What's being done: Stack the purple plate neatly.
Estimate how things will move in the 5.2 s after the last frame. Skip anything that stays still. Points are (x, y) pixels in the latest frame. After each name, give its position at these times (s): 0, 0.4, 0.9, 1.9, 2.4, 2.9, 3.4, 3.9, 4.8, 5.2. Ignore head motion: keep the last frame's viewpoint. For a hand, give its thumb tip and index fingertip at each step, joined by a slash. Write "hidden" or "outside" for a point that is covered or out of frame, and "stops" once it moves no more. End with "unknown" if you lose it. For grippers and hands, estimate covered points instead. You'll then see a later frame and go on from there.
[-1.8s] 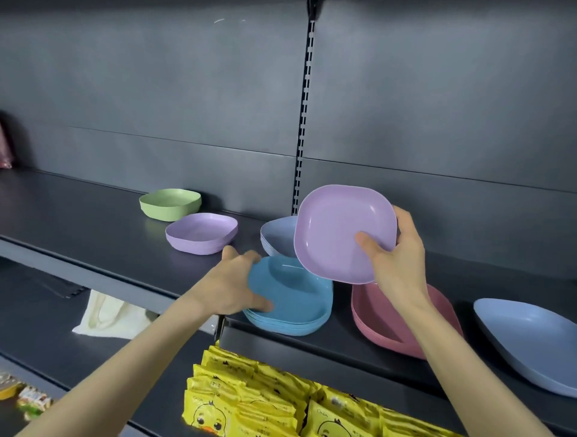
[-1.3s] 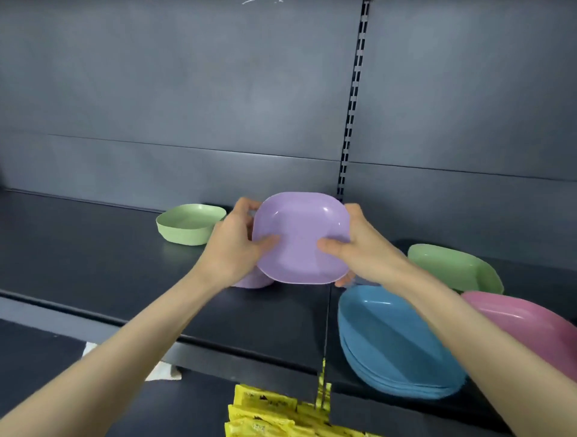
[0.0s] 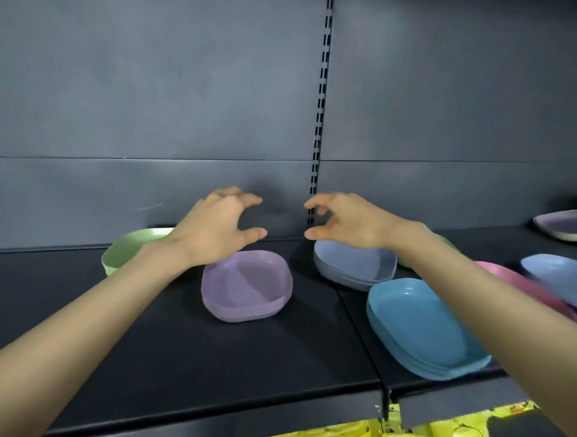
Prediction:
periwinkle square plate: (554, 274) (554, 274) (554, 274) (554, 274) (567, 294) outside outside outside (313, 378) (244, 305)
beige square plate: hidden outside outside outside outside outside outside outside (414, 287) (348, 255)
left hand: (267, 228)/(262, 193) (460, 209)/(452, 159) outside outside/(543, 244) outside/(556, 258) outside outside outside (272, 395)/(276, 415) (202, 301)/(198, 312)
right hand: (304, 230)/(302, 202) (522, 214)/(512, 182) outside outside outside outside outside outside (424, 265)/(424, 248) (369, 241)/(389, 239)

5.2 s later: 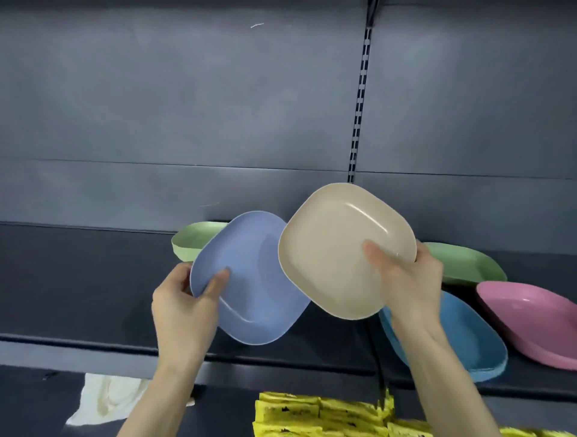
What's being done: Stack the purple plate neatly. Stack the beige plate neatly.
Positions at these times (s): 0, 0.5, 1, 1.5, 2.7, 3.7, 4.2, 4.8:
periwinkle square plate: (252, 278) (211, 256) (342, 240) (381, 248) (386, 259) stops
beige square plate: (346, 251) (379, 246) (470, 255) (476, 237) (519, 229) (525, 271) (517, 264) (517, 264)
left hand: (223, 269)/(219, 276) (191, 245)/(184, 243) (322, 220)/(320, 207) (369, 236)/(366, 224) (498, 222)/(500, 191) (520, 267)/(494, 247) outside outside
right hand: (368, 241)/(383, 240) (392, 241)/(410, 240) (492, 247)/(509, 249) (495, 226)/(504, 222) (535, 232)/(536, 214) (548, 265)/(538, 250) outside outside

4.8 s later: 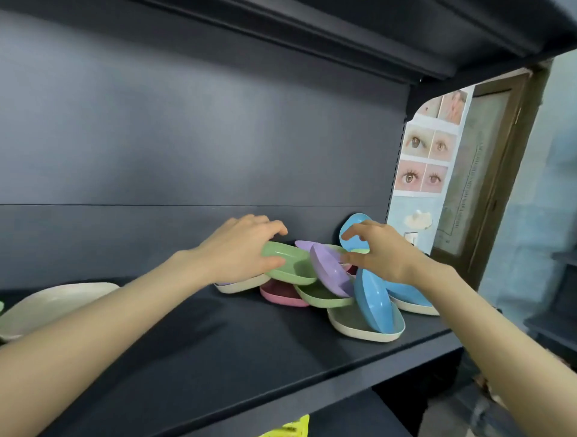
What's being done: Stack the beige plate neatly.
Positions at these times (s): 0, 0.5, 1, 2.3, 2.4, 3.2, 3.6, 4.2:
purple square plate: (331, 270) (331, 270) (329, 273) (421, 258) (425, 267) (438, 289) (346, 384) outside
bright blue square plate: (373, 301) (373, 301) (373, 301) (381, 295) (377, 296) (355, 305) outside hidden
left hand: (289, 252)/(291, 225) (328, 242)/(319, 228) (328, 254)/(314, 250) (395, 280)/(377, 261) (388, 285)/(371, 266) (357, 309)/(343, 316) outside unknown
right hand: (341, 252)/(342, 233) (342, 244)/(338, 229) (326, 262)/(321, 251) (417, 249)/(418, 239) (420, 256)/(423, 248) (418, 277)/(432, 268) (321, 351)/(342, 339) outside

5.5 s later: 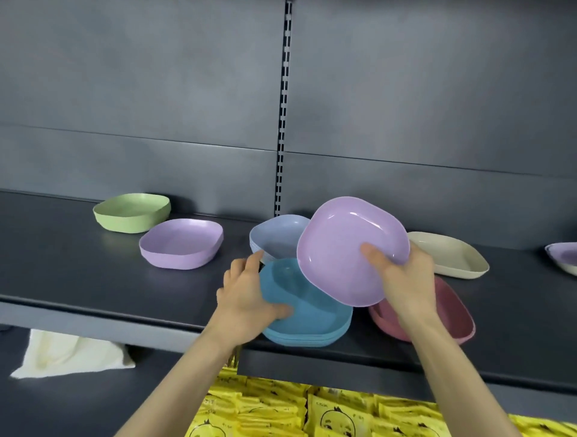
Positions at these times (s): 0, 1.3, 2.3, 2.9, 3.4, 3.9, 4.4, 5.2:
purple square plate: (352, 251) (181, 236) (190, 243) stops
left hand: (294, 306)/(271, 249) (160, 239)/(167, 226) (201, 192)/(227, 159) (576, 339)/outside outside outside outside outside
right hand: (366, 245)/(371, 237) (207, 244)/(214, 228) (269, 200)/(292, 174) outside outside outside outside outside

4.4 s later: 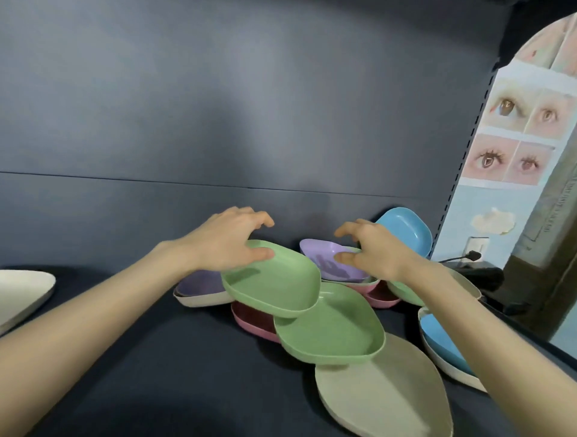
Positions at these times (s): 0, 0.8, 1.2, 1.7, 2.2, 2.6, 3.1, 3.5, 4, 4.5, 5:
green square plate: (271, 278) (261, 290) (267, 290) (275, 286) (282, 274) (286, 252) (136, 269) hidden hidden outside outside
purple square plate: (332, 259) (332, 259) (340, 267) (342, 267) (342, 250) (341, 221) (273, 231) outside outside outside outside
left hand: (276, 249)/(276, 220) (278, 259)/(276, 249) (280, 255)/(276, 253) (285, 250)/(284, 248) (281, 237)/(273, 241) (271, 222)/(265, 221) (92, 280)/(91, 254) unknown
right hand: (333, 252)/(333, 229) (312, 254)/(308, 232) (325, 259)/(329, 244) (342, 248)/(343, 244) (345, 219)/(350, 220) (355, 197)/(351, 186) (298, 211)/(298, 199) outside outside outside outside

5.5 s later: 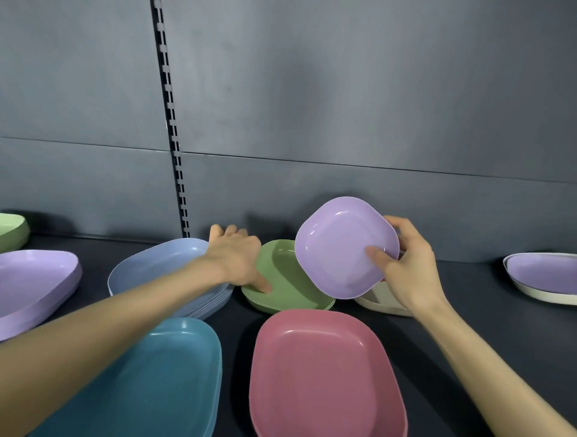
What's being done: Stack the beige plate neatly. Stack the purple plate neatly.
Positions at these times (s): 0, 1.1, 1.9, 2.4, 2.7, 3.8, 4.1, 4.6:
purple square plate: (346, 248) (187, 248) (49, 263) (73, 279) (75, 282) (46, 268) (46, 268) hidden
left hand: (272, 287)/(247, 265) (130, 253)/(104, 209) outside outside outside (41, 286)/(89, 175) outside/(443, 370) outside
right hand: (371, 247)/(374, 220) (218, 261)/(216, 240) (24, 282)/(19, 246) (48, 288)/(74, 247) (40, 293)/(67, 254) (207, 297)/(248, 229) outside outside

